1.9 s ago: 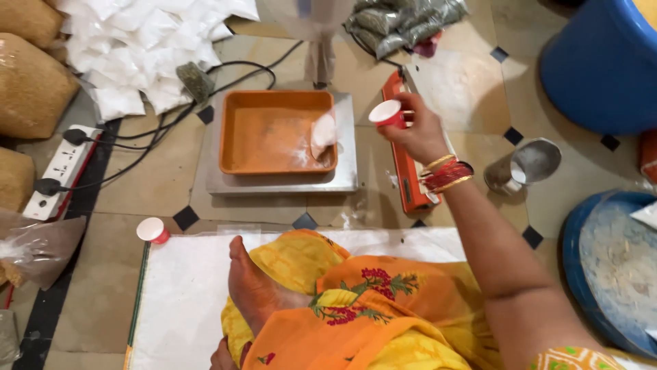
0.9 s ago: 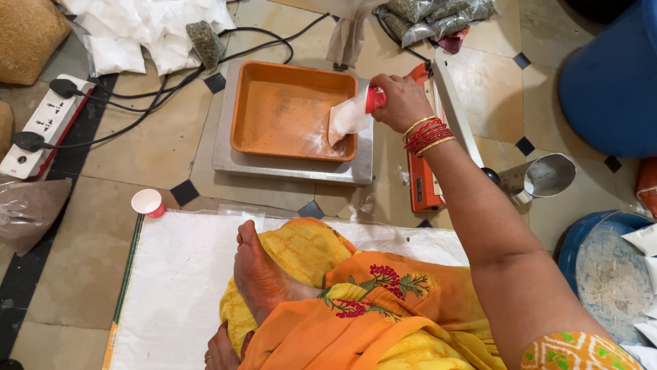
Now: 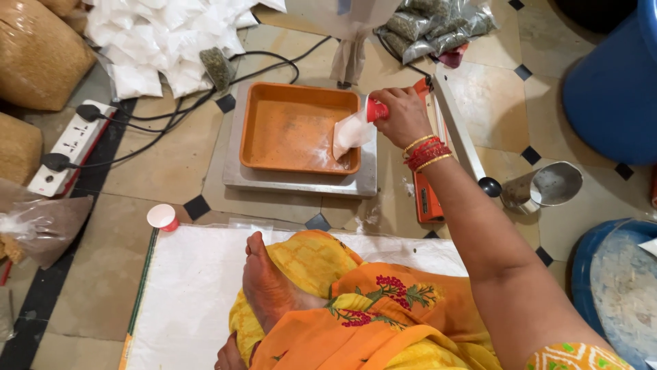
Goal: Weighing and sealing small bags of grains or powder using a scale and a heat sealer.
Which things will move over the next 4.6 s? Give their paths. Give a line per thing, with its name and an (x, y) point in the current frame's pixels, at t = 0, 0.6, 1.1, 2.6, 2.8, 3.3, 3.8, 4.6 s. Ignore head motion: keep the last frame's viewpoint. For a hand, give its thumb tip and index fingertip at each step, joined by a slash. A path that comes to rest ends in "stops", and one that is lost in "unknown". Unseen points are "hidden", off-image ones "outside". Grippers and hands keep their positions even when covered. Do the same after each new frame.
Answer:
red paper cup: (376, 111) (417, 117) (578, 190) (555, 193) stops
small clear bag of white powder: (349, 135) (349, 135) (349, 135) (409, 204) (398, 220) (403, 223) (420, 195) (416, 185)
left hand: (258, 340)/(233, 333) (257, 328)/(232, 320) (265, 286)/(255, 270) (429, 198)/(426, 195) (401, 205)/(398, 205) (402, 198)/(401, 199) (419, 191)/(416, 198) (423, 180)/(418, 181)
right hand: (378, 122)/(372, 97) (415, 126)/(438, 98) (567, 187)/(577, 191) (452, 211)/(447, 206) (433, 223)/(435, 222) (431, 216)/(435, 212) (460, 184)/(459, 190) (469, 181)/(479, 171)

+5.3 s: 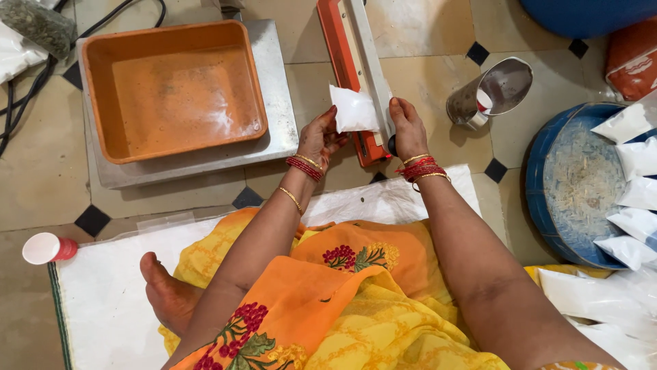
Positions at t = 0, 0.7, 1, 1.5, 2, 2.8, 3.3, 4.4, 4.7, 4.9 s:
small clear bag of white powder: (354, 110) (350, 115) (349, 116) (342, 118) (329, 154) (322, 148) (318, 155) hidden hidden hidden
left hand: (332, 108)/(339, 114) (344, 123)/(342, 119) (346, 121)/(339, 116) (337, 127)/(317, 112) (309, 158)/(305, 151) (318, 132)/(318, 139) (322, 152)/(317, 156) (344, 257)/(345, 221) (353, 240)/(341, 223) (330, 236)/(321, 229)
right hand: (393, 101)/(396, 100) (416, 87)/(410, 81) (402, 110)/(399, 116) (358, 145)/(364, 127) (329, 164)/(329, 159) (333, 132)/(325, 130) (326, 142)/(316, 141) (495, 217)/(501, 205) (613, 96)/(614, 95) (618, 72)/(629, 74)

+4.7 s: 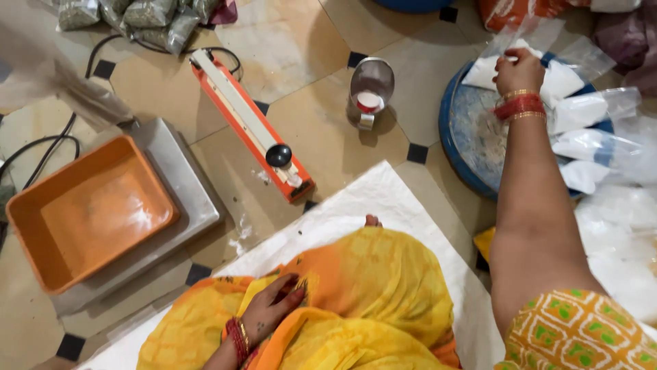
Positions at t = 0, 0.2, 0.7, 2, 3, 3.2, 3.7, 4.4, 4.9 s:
small clear bag of white powder: (524, 49) (526, 51) (531, 57) (148, 183) stops
left hand: (301, 297)/(294, 281) (290, 297)/(286, 290) (289, 295)/(286, 287) (296, 269)/(289, 248) (302, 291)/(296, 293) (302, 293)/(298, 295) (296, 264)/(295, 258) (298, 268)/(295, 261) (296, 265)/(293, 256)
right hand: (498, 61)/(501, 58) (498, 35)/(511, 32) (520, 69)/(524, 73) (98, 183)/(109, 163) (244, 179)/(212, 204) (238, 186)/(218, 207) (239, 205)/(235, 202) (384, 102)/(386, 90) (385, 108)/(383, 103)

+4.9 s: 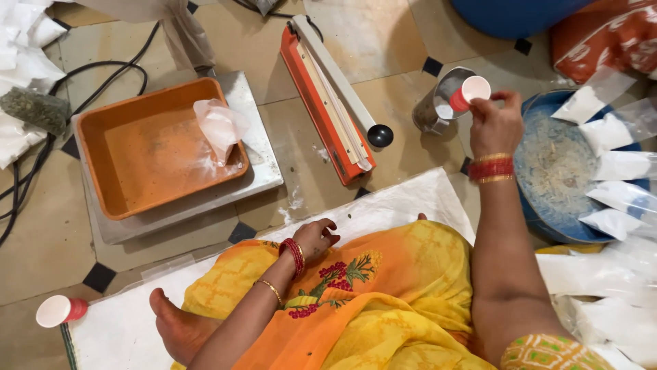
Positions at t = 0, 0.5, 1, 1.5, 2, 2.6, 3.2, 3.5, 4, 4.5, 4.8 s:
red paper cup: (470, 94) (336, 188) (298, 162) (301, 143) (302, 143) (277, 118) (228, 120) (272, 91) (482, 101) (475, 99) (472, 98)
small clear bag of white powder: (221, 128) (221, 128) (221, 128) (219, 110) (223, 112) (225, 124) (226, 139) stops
left hand: (338, 238)/(333, 229) (334, 212)/(307, 178) (312, 196)/(282, 172) (235, 126)/(237, 122) (240, 130)/(241, 127) (242, 146)/(247, 144) (251, 167)/(246, 148) (294, 205)/(298, 186) (322, 231)/(316, 220) (316, 230)/(312, 219) (317, 230)/(311, 219)
right hand: (472, 108)/(472, 103) (356, 198)/(346, 193) (292, 186)/(291, 152) (292, 164)/(298, 132) (293, 164)/(299, 131) (271, 138)/(275, 103) (236, 125)/(216, 114) (275, 109)/(274, 74) (469, 109)/(484, 85) (449, 108)/(451, 105) (443, 104)/(444, 98)

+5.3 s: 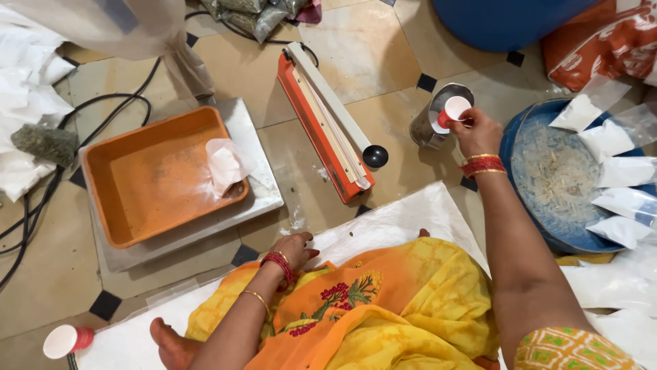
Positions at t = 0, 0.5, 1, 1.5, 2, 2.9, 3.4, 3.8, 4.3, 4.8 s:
red paper cup: (455, 111) (346, 116) (228, 155) (247, 139) (438, 109) (432, 124) stops
small clear bag of white powder: (226, 165) (226, 165) (226, 165) (226, 165) (226, 165) (226, 165) (225, 148) (226, 143) (302, 218) (323, 218)
left hand: (316, 252)/(310, 239) (323, 248)/(314, 237) (324, 248)/(318, 232) (324, 245)/(316, 229) (321, 248)/(315, 232) (347, 304)/(351, 284) (248, 168)/(244, 155) (233, 162)/(232, 161) (286, 211)/(290, 210) (301, 212)/(301, 213)
right hand: (447, 123)/(461, 118) (339, 139)/(353, 87) (238, 162)/(211, 157) (250, 155)/(233, 124) (436, 111)/(455, 97) (431, 198)/(436, 188) (351, 275)/(343, 252) (348, 246)/(344, 234) (337, 230)/(317, 195) (335, 213)/(341, 210)

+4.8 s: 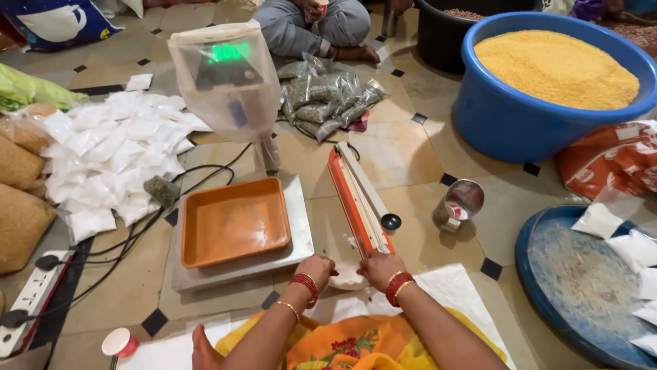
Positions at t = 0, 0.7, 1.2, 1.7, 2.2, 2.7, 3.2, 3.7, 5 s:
small clear bag of white powder: (348, 277) (345, 279) (351, 236) (343, 231) (344, 232) (351, 229) (350, 226) (347, 224) (332, 240)
orange heat sealer with grey lever: (361, 203) (361, 203) (361, 203) (361, 203) (346, 197) (356, 201) stops
left hand: (329, 271)/(329, 273) (330, 268)/(328, 257) (345, 236)/(337, 240) (345, 221)/(348, 221) (345, 221)/(339, 227) (343, 212)/(348, 219) (350, 213)/(352, 216) (352, 224)/(345, 219) (322, 236)/(321, 233)
right hand: (359, 274)/(365, 273) (354, 271)/(354, 255) (367, 226)/(369, 229) (392, 209)/(395, 203) (372, 221)/(372, 205) (372, 215)/(385, 210) (374, 212)/(384, 212) (378, 210)/(384, 210) (339, 240)/(344, 237)

